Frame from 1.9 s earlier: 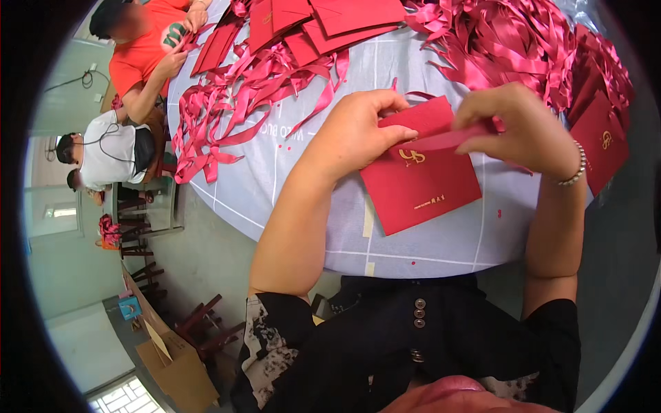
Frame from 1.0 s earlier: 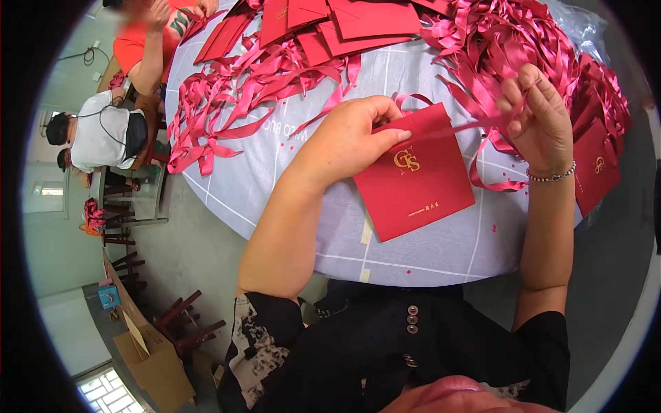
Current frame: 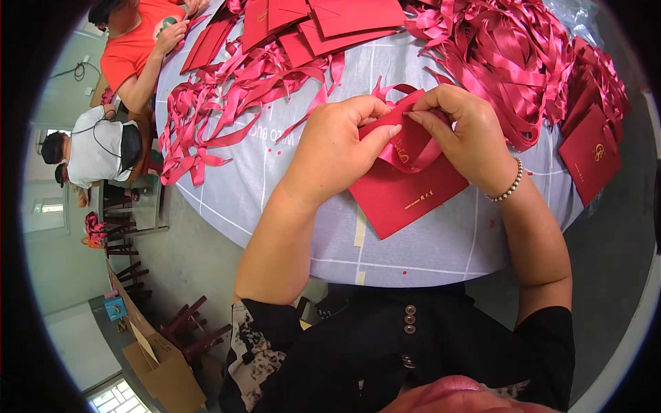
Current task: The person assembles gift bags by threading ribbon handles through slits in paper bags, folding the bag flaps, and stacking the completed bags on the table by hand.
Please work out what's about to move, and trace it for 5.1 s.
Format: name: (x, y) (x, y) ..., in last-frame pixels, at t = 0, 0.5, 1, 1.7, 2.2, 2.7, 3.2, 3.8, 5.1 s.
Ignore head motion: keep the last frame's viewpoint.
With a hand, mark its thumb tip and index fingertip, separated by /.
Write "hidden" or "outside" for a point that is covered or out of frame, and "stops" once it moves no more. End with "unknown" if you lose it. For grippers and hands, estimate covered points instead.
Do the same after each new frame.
red paper gift bag: (405, 173) (403, 177) (397, 186) (399, 188) (401, 214) (409, 240) (432, 155) (580, 150) (599, 110)
pink satin ribbon: (411, 168) (391, 160) (402, 178) (412, 190) (425, 226) (445, 142) (420, 109) hidden hidden
left hand: (393, 129)/(390, 121) (390, 134)/(388, 121) (388, 133)/(390, 124) (396, 148)/(399, 138) (409, 182)/(415, 177) (424, 184)/(423, 189) (371, 101)/(367, 84) (403, 134)/(404, 116) (409, 149)/(410, 136)
right hand: (416, 117)/(423, 112) (409, 117)/(415, 117) (408, 126)/(413, 124) (425, 129)/(423, 112) (436, 177)/(428, 163) (448, 83)/(459, 81) (451, 121)/(448, 82) (597, 145)/(624, 147) (591, 237)/(583, 232)

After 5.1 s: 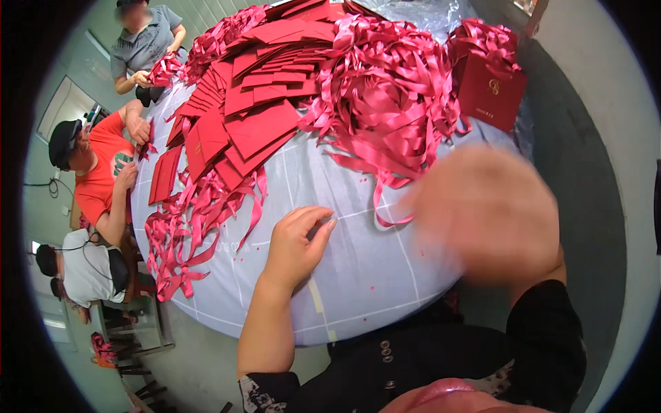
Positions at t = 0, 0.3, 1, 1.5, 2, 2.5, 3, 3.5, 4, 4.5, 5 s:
red paper gift bag: hidden hidden hidden (254, 130) (248, 129) (293, 162) (330, 223) (335, 228) (340, 232) (337, 243) (333, 232)
small stack of red paper bags: hidden hidden hidden (240, 158) (234, 152) (276, 199) (292, 272) (293, 275) stops
pink satin ribbon: hidden hidden hidden hidden hidden hidden hidden hidden (389, 181) (326, 205) (337, 189)
left hand: (330, 224)/(328, 214) (333, 221)/(330, 212) (341, 221)/(339, 212) (336, 216)/(334, 212) (346, 216)/(344, 213) (228, 191)/(229, 190) (305, 208)/(290, 197) (304, 216)/(286, 207) (318, 222)/(298, 209) (316, 222)/(307, 205) (312, 225)/(298, 212)
right hand: (437, 236)/(417, 239) outside/(288, 397) (328, 318)/(292, 271) (291, 145)/(261, 118) (272, 133)/(237, 117) (317, 175)/(285, 156) (345, 193)/(328, 160) (357, 161)/(361, 150) (337, 147)/(340, 142) (323, 207)/(326, 203) (324, 188)/(324, 187)

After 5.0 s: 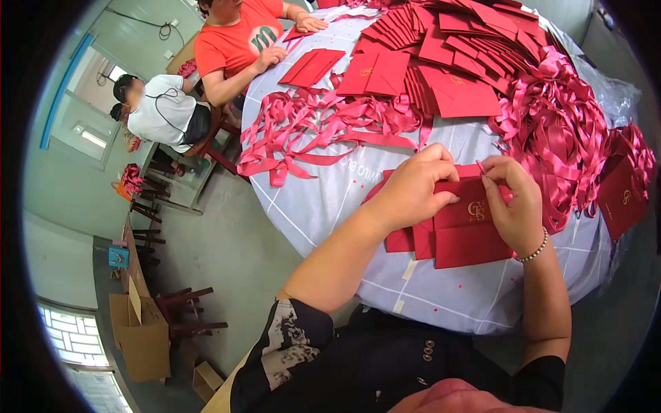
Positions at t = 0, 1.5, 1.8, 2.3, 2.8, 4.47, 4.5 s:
red paper gift bag: (473, 220) (470, 226) (468, 224) (471, 217) (483, 235) (460, 228) (459, 228)
pink satin ribbon: (499, 188) (481, 193) (475, 192) (453, 185) (465, 205) (476, 201) (484, 201)
left hand: (452, 200)/(450, 182) (444, 196)/(441, 182) (444, 195)/(443, 183) (444, 189)/(442, 183) (456, 207)/(457, 201) (422, 198)/(415, 190) (420, 199)/(413, 190)
right hand: (488, 179)/(491, 178) (466, 193)/(468, 195) (465, 193)/(467, 190) (460, 195)/(461, 190) (475, 207)/(479, 194) (499, 211)/(499, 204) (511, 206)/(510, 201)

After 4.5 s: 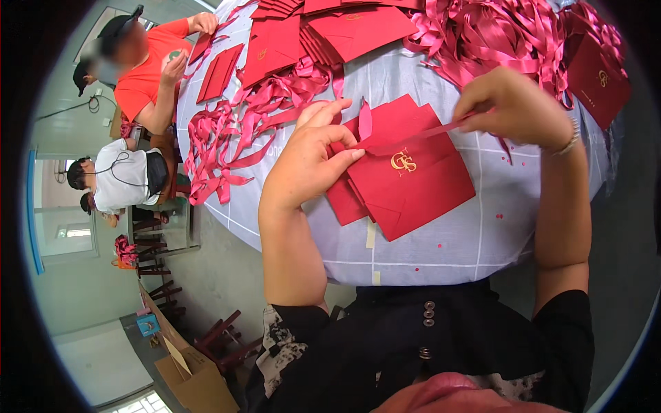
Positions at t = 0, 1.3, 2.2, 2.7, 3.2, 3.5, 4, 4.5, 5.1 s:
red paper gift bag: (411, 173) (424, 195) (409, 171) (409, 178) (407, 188) (415, 185) (418, 195) (415, 189) (415, 209)
pink satin ribbon: (429, 133) (418, 173) (403, 154) (404, 157) (397, 170) (402, 166) (428, 179) (431, 180) (434, 216)
left hand: (358, 157)/(347, 151) (410, 147)/(401, 137) (393, 138)/(392, 114) (396, 147)/(395, 119) (396, 149)/(402, 127) (396, 148)/(393, 113) (406, 161)/(401, 126) (400, 151)/(395, 141) (418, 177)/(416, 168)
right hand: (463, 128)/(460, 122) (408, 154)/(390, 155) (418, 120)/(409, 116) (417, 127)/(413, 123) (414, 131)/(411, 125) (426, 151)/(423, 135) (428, 144)/(421, 120) (431, 141)/(428, 122) (427, 155)/(433, 137)

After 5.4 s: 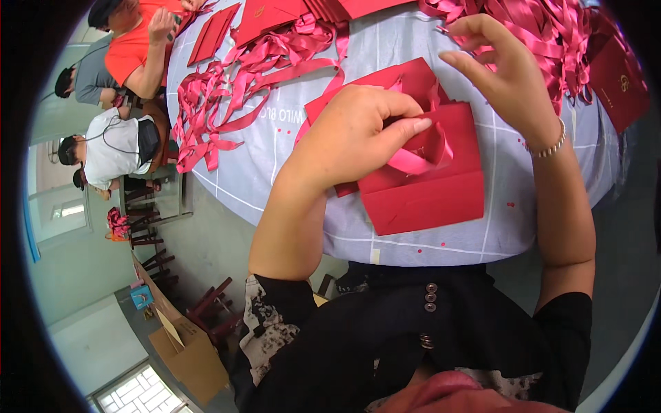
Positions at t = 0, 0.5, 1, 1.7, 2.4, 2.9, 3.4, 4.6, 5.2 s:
red paper gift bag: (423, 173) (419, 170) (423, 163) (451, 196) (429, 191) (441, 150) (441, 153) (440, 134) (441, 134)
pink satin ribbon: (418, 163) (413, 122) (436, 135) (437, 93) (423, 68) (444, 102) (398, 86) (407, 66) (407, 66)
pink satin ribbon: hidden hidden hidden hidden hidden (440, 49) (473, 45) (433, 48) (433, 45)
left hand: (417, 129)/(415, 125) (409, 103)/(409, 112) (420, 114)/(409, 114) (449, 160)/(444, 156) (384, 122)/(401, 97) (414, 117)/(414, 89) (382, 67)/(355, 77) (402, 112)/(393, 94) (398, 113)/(391, 98)
right hand: (455, 52)/(453, 32) (439, 119)/(445, 118) (470, 78)/(469, 69) (426, 57)/(427, 88) (430, 142)/(394, 96) (465, 48)/(458, 40) (477, 45)/(473, 41) (443, 79)/(438, 70) (430, 104)/(431, 98)

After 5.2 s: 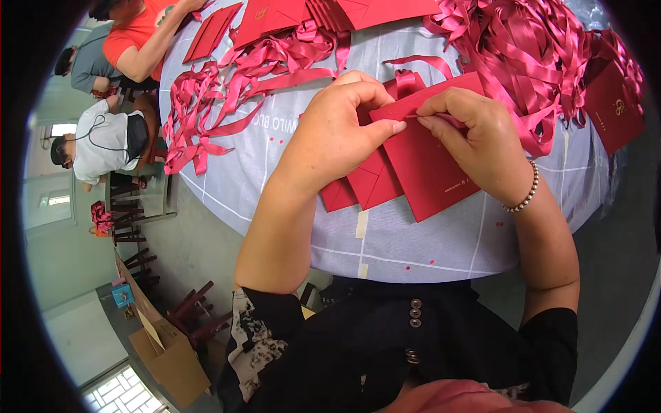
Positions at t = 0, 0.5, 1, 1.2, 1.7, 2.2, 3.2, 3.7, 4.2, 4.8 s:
red paper gift bag: (436, 153) (438, 153) (447, 156) (453, 162) (461, 168) (478, 189) (420, 163) (421, 163) (420, 162) (415, 170)
pink satin ribbon: (436, 64) (436, 62) (435, 62) (439, 64) (451, 131) (457, 143) (473, 106) (480, 100) (448, 139) (409, 157)
left hand: (395, 129)/(388, 114) (401, 130)/(394, 116) (399, 129)/(398, 113) (413, 135)/(415, 117) (423, 141)/(416, 140) (429, 155)/(434, 148) (383, 100)/(366, 80) (403, 121)/(403, 110) (407, 123)/(406, 106) (404, 126)/(400, 111)
right hand: (428, 124)/(429, 117) (428, 117)/(430, 115) (430, 138)/(431, 120) (440, 124)/(446, 112) (450, 122)/(452, 108) (447, 115)/(455, 105) (519, 119)/(516, 106) (539, 80)/(532, 69) (467, 93)/(443, 58) (430, 119)/(432, 113)

